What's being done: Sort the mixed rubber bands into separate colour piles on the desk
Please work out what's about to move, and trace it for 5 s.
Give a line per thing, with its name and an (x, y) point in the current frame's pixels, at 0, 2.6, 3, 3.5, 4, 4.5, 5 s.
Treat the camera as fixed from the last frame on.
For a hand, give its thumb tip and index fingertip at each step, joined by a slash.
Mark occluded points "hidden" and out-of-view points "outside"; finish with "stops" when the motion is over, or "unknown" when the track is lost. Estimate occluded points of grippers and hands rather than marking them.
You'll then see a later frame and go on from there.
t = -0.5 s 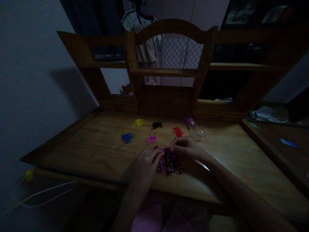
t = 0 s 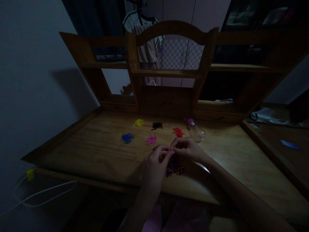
pink rubber band: (171, 150) hidden (145, 145) (149, 140) (149, 138) (151, 138) hidden
right hand: (171, 150)/(171, 150) (176, 142)/(174, 137) (175, 142)/(173, 142) (174, 143)/(173, 142) (174, 143)/(173, 143) (174, 142)/(173, 143) (175, 141)/(174, 140)

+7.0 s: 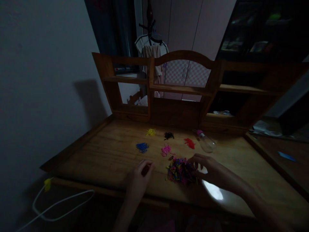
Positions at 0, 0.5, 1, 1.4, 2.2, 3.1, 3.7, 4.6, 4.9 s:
left hand: (153, 164)/(154, 166) (170, 169)/(171, 171) (169, 168)/(170, 170) (169, 168)/(170, 170) (169, 167)/(171, 170) (165, 164)/(168, 162) stops
right hand: (194, 172)/(187, 165) (188, 182)/(183, 178) (190, 179)/(188, 179) (193, 168)/(191, 169) (171, 147)/(169, 144) (179, 155)/(172, 155) (183, 156)/(178, 155) (179, 158)/(175, 156) (176, 163)/(173, 161)

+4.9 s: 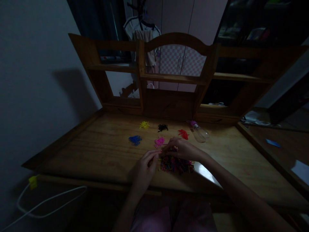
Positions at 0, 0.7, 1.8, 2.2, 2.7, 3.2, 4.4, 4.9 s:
red rubber band: (161, 153) (160, 153) (160, 152) (160, 154) (161, 153) (161, 153) (162, 153) (186, 134)
left hand: (158, 155)/(162, 152) (158, 156)/(163, 153) (158, 155)/(163, 154) (158, 155)/(163, 154) (158, 155)/(163, 154) (158, 155)/(163, 154) (161, 154)/(166, 153) (181, 142)/(188, 135)
right hand: (169, 154)/(165, 152) (173, 154)/(170, 152) (168, 154)/(168, 154) (171, 155)/(170, 153) (170, 154)/(165, 154) (171, 155)/(169, 153) (190, 132)/(188, 132) (195, 130)/(193, 130)

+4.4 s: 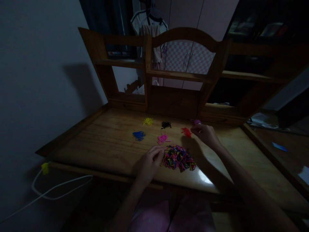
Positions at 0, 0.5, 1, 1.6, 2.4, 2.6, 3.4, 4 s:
red rubber band: (165, 150) (189, 132) hidden hidden hidden hidden hidden hidden
red rubber band: hidden hidden hidden (186, 155) (191, 135) stops
left hand: (164, 150)/(169, 150) (184, 140)/(191, 133) (170, 158)/(173, 153) (167, 164)/(170, 159) (167, 163)/(170, 157) (168, 160)/(169, 155) (166, 156)/(167, 155) (164, 156)/(166, 155)
right hand: (193, 131)/(191, 130) (198, 128)/(196, 128) (196, 151)/(192, 149) (189, 156)/(187, 155) (193, 134)/(192, 135) (192, 135)/(191, 136) (195, 133)/(192, 130) (193, 134)/(190, 133)

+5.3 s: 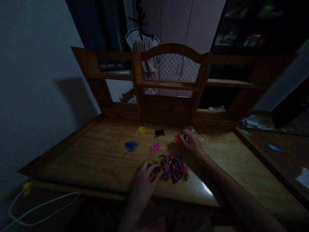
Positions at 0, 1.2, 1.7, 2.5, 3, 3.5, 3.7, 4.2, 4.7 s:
black rubber band: hidden (158, 165) (158, 160) (157, 152) (161, 153) (162, 151) (160, 147) (164, 152) (159, 134)
yellow rubber band: hidden hidden (161, 157) hidden hidden (163, 155) (163, 152) (168, 154) (173, 142)
left hand: (161, 171)/(162, 166) (159, 168)/(157, 169) (159, 164)/(157, 162) (159, 155)/(158, 154) (162, 156)/(164, 154) (159, 153)/(159, 153) (159, 150)/(158, 149) (164, 155)/(162, 153) (157, 139)/(158, 138)
right hand: (181, 135)/(180, 137) (166, 164)/(161, 163) (166, 158)/(165, 158) (170, 147)/(167, 146) (175, 142)/(172, 142) (177, 140)/(174, 140) (176, 141)/(173, 140) (168, 156)/(167, 155) (173, 143)/(173, 143)

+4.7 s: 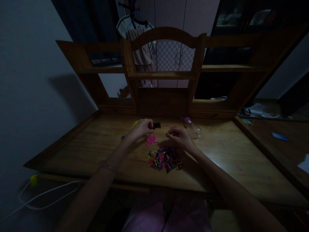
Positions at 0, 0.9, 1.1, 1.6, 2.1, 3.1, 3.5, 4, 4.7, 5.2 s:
yellow rubber band: (167, 134) (170, 131) (170, 131) (170, 129) (146, 123) hidden hidden hidden hidden hidden
left hand: (152, 132)/(152, 131) (152, 123)/(152, 123) (154, 122)/(153, 127) (149, 124)/(150, 129) (137, 157)/(141, 163) (148, 162)/(151, 156) (146, 161)/(149, 156) (149, 158)/(148, 155) (148, 157)/(150, 157) (147, 153)/(149, 151)
right hand: (167, 135)/(167, 135) (170, 132)/(170, 132) (170, 132)/(170, 132) (171, 132)/(170, 132) (148, 125)/(149, 125) (187, 161)/(183, 159) (186, 163)/(186, 162) (187, 158)/(184, 157) (182, 155)/(179, 153) (174, 154)/(170, 152)

